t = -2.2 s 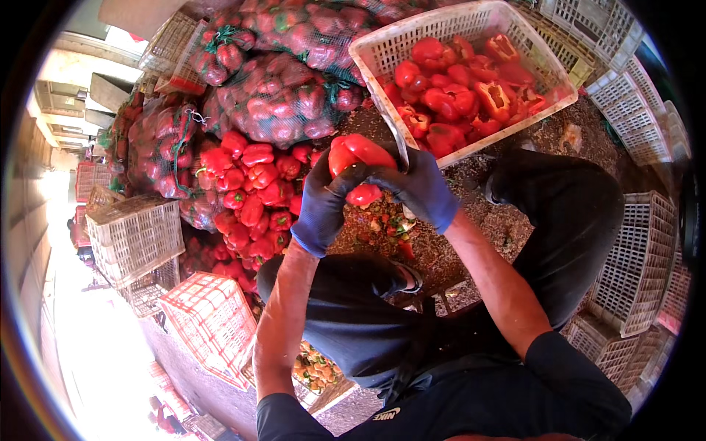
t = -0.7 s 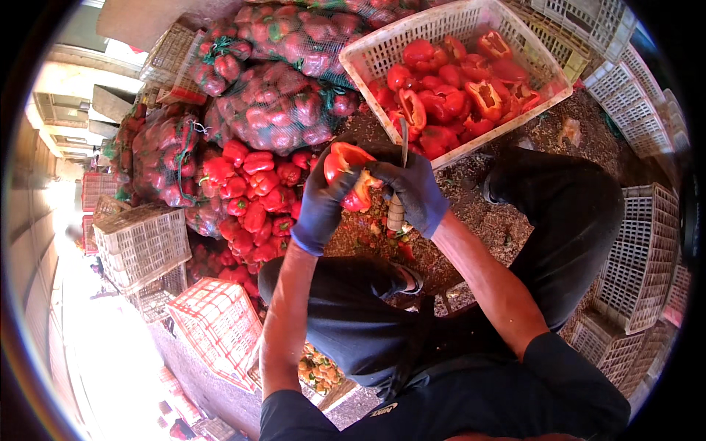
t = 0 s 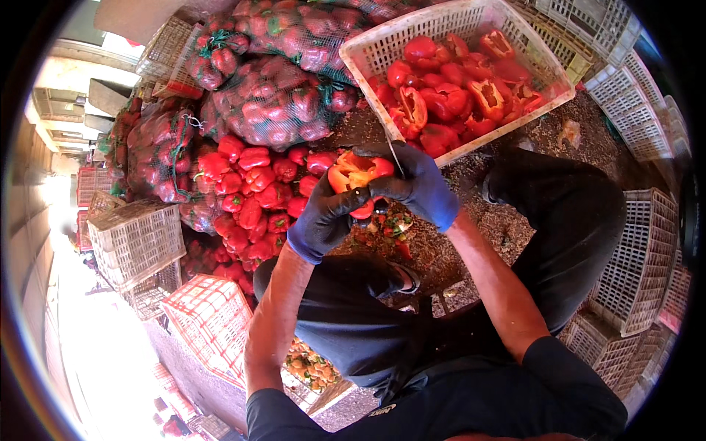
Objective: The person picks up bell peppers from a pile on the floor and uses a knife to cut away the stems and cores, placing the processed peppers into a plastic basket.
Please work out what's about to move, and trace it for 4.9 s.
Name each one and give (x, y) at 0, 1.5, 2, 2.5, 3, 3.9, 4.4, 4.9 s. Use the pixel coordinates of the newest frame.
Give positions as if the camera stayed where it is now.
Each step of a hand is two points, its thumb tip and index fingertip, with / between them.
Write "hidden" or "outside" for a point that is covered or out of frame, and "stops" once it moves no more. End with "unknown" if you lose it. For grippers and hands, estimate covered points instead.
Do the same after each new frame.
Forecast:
curved knife: (395, 158) (375, 168) (408, 141) (415, 136) (494, 95) (393, 161) (398, 167) (407, 149)
red bell pepper: (360, 176) (346, 169) (373, 167) (375, 160) (441, 95) (478, 107) stops
left hand: (360, 196)/(365, 161) (335, 159)/(342, 161) (366, 187)/(364, 161) (351, 186)/(344, 152) (297, 171)/(288, 141) (357, 190)/(346, 138) (352, 192)/(354, 143) (327, 171)/(320, 139)
right hand: (370, 189)/(363, 154) (360, 182)/(365, 163) (387, 157)/(387, 144) (393, 149)/(389, 143) (456, 98)/(470, 81) (360, 193)/(356, 166) (367, 160)/(362, 165) (404, 140)/(405, 130)

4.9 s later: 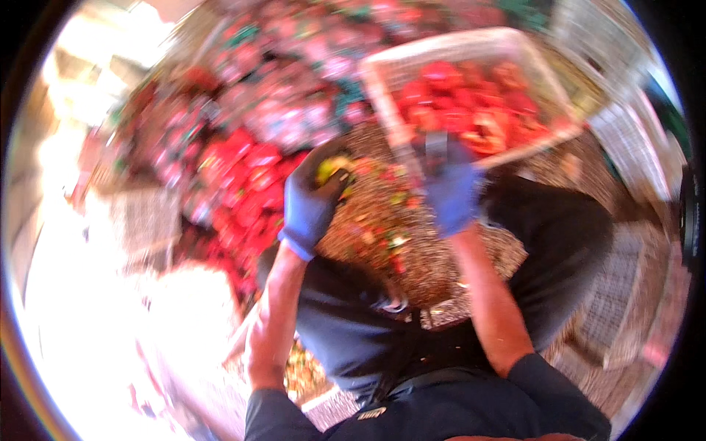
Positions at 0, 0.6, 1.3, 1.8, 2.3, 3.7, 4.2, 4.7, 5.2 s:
curved knife: (419, 165) (490, 119) (412, 152) (326, 190) (356, 178) (398, 168) (396, 172) (407, 165) (414, 159)
red bell pepper: hidden hidden (275, 211) (269, 187) (330, 168) (353, 200) (364, 202) (359, 206) (359, 193)
left hand: (343, 176)/(341, 145) (276, 342)/(268, 325) (286, 217)/(272, 209) (272, 201)/(257, 155) (344, 194)/(306, 146) (351, 199)/(330, 152) (352, 190)/(341, 160) (330, 194)/(324, 166) (226, 167)/(218, 164)
right hand: (418, 157)/(420, 148) (464, 128)/(460, 108) (387, 167)/(389, 149) (306, 205)/(321, 178) (334, 188)/(352, 155) (371, 185)/(364, 172) (370, 188)/(362, 180) (379, 191)/(373, 175) (381, 184)/(385, 170)

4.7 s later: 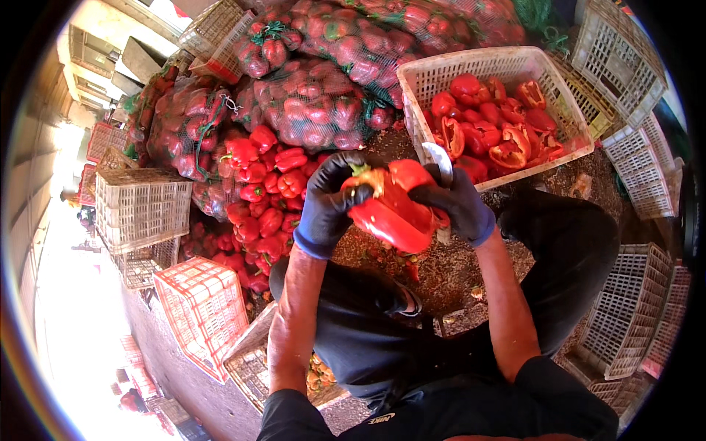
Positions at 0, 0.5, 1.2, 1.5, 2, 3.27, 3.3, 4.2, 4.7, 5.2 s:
curved knife: (442, 169) (448, 164) (466, 153) (439, 161) (389, 191) (408, 194) (408, 194) (433, 180) (431, 174) (433, 171)
red bell pepper: (291, 184) (291, 184) (291, 184) (293, 178) (297, 187) (371, 157) (368, 155) (393, 197) (395, 196) (393, 186)
left hand: (368, 192)/(362, 163) (254, 158)/(245, 154) (284, 236)/(267, 225) (304, 178)/(281, 179) (288, 198)/(286, 167) (381, 183)/(345, 135) (378, 182)/(343, 134) (387, 209)/(391, 168) (397, 210)/(393, 150) (395, 185)/(378, 151)
right hand: (414, 192)/(407, 177) (416, 185)/(418, 172) (450, 146)/(436, 143) (423, 160)/(413, 162) (365, 195)/(368, 187) (384, 202)/(407, 161) (386, 203)/(407, 165) (404, 200)/(404, 165) (411, 184)/(412, 157) (410, 176)/(403, 160)

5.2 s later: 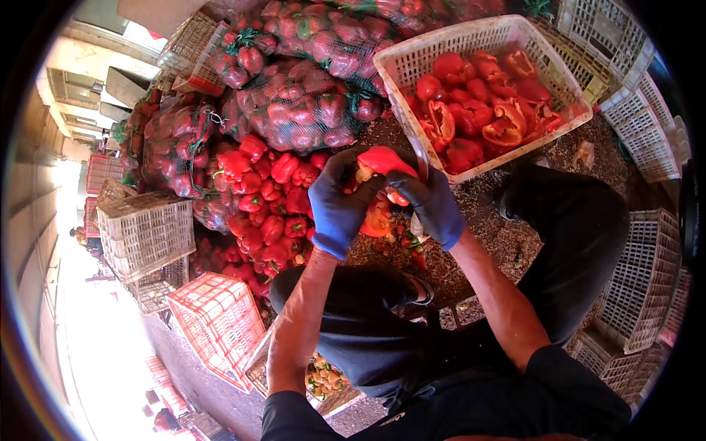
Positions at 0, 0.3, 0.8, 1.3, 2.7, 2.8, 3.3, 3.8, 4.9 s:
curved knife: (420, 163) (408, 169) (436, 163) (451, 154) (520, 72) (527, 70) (498, 86) (444, 78) (333, 142)
red bell pepper: (382, 183) (355, 171) (395, 186) (398, 185) (486, 81) (484, 75) (448, 91) hidden hidden
left hand: (382, 183)/(360, 150) (344, 165)/(333, 143) (390, 183)/(378, 156) (248, 150)/(239, 138) (276, 333)/(266, 326) (272, 339)/(264, 335) (306, 369)/(299, 365) (249, 302)/(245, 295) (301, 182)/(315, 165)
right hand: (395, 173)/(388, 156) (387, 186)/(391, 161) (415, 168)/(409, 151) (428, 166)/(424, 161) (500, 73)/(502, 72) (506, 66)/(507, 63) (481, 54)/(474, 41) (418, 46)/(400, 51) (338, 215)/(321, 137)

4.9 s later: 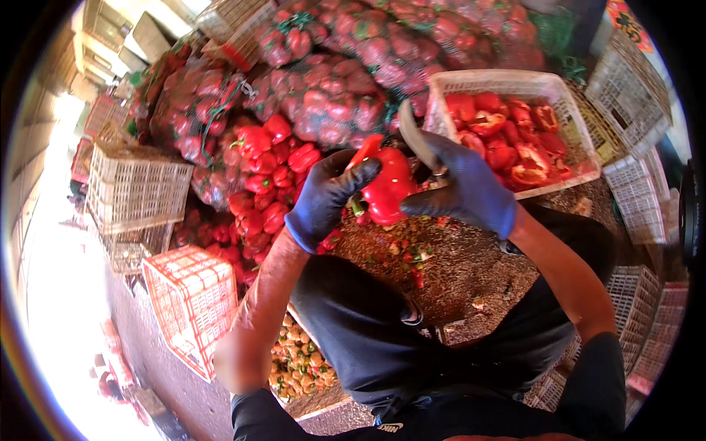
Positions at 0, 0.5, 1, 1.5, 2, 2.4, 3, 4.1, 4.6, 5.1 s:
curved knife: (417, 138) (454, 163) (461, 162) (473, 166) (473, 168) (506, 127) (474, 159) (559, 127) (536, 123) (474, 130)
red bell pepper: (384, 183) (459, 181) (450, 189) (452, 199) (455, 191) (437, 163) (465, 182) hidden hidden hidden
left hand: (369, 166)/(374, 156) (465, 203)/(459, 173) (442, 209)/(443, 174) (439, 209)/(450, 173) (451, 209)/(453, 182) (435, 204)/(439, 167) (456, 201)/(447, 149) (274, 366)/(274, 345) (304, 228)/(300, 212) (310, 227)/(298, 216)
right hand: (402, 206)/(404, 130) (460, 217)/(458, 151) (451, 222)/(445, 155) (463, 226)/(452, 161) (461, 207)/(456, 183) (492, 159)/(502, 125) (464, 199)/(464, 152) (546, 129)/(551, 114) (514, 130)/(516, 117) (464, 155)/(462, 143)

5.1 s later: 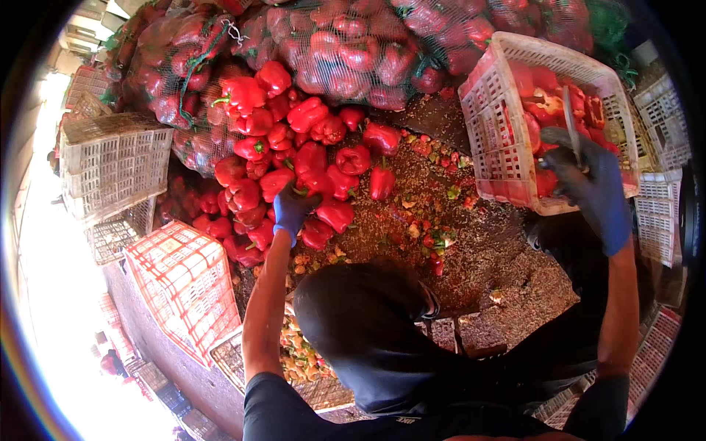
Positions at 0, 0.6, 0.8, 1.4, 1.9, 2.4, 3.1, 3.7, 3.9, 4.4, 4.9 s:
curved knife: (572, 130) (535, 198) (540, 198) (582, 161) (607, 185) (591, 178) (609, 163) (634, 181) (605, 184) (663, 139) (666, 144)
red bell pepper: (313, 183) (500, 160) (521, 170) (515, 159) (557, 241) (548, 212) (549, 177) (571, 165) (547, 173) (594, 120) hidden
left hand: (320, 196)/(306, 181) (497, 198)/(487, 132) (523, 206)/(509, 145) (505, 177)/(492, 114) (541, 282)/(557, 195) (534, 229)/(548, 146) (507, 132)/(482, 81) (526, 170)/(532, 155) (513, 180)/(511, 148) (601, 145)/(585, 120) (297, 278)/(300, 255)
right hand: (556, 160)/(550, 138) (544, 227)/(537, 216) (544, 228)/(544, 224) (564, 195)/(549, 180) (571, 247)/(563, 202) (557, 219)/(549, 199) (568, 201)/(561, 182) (605, 195)/(594, 176) (577, 214)/(568, 190) (648, 139)/(660, 130) (645, 151)/(638, 128)

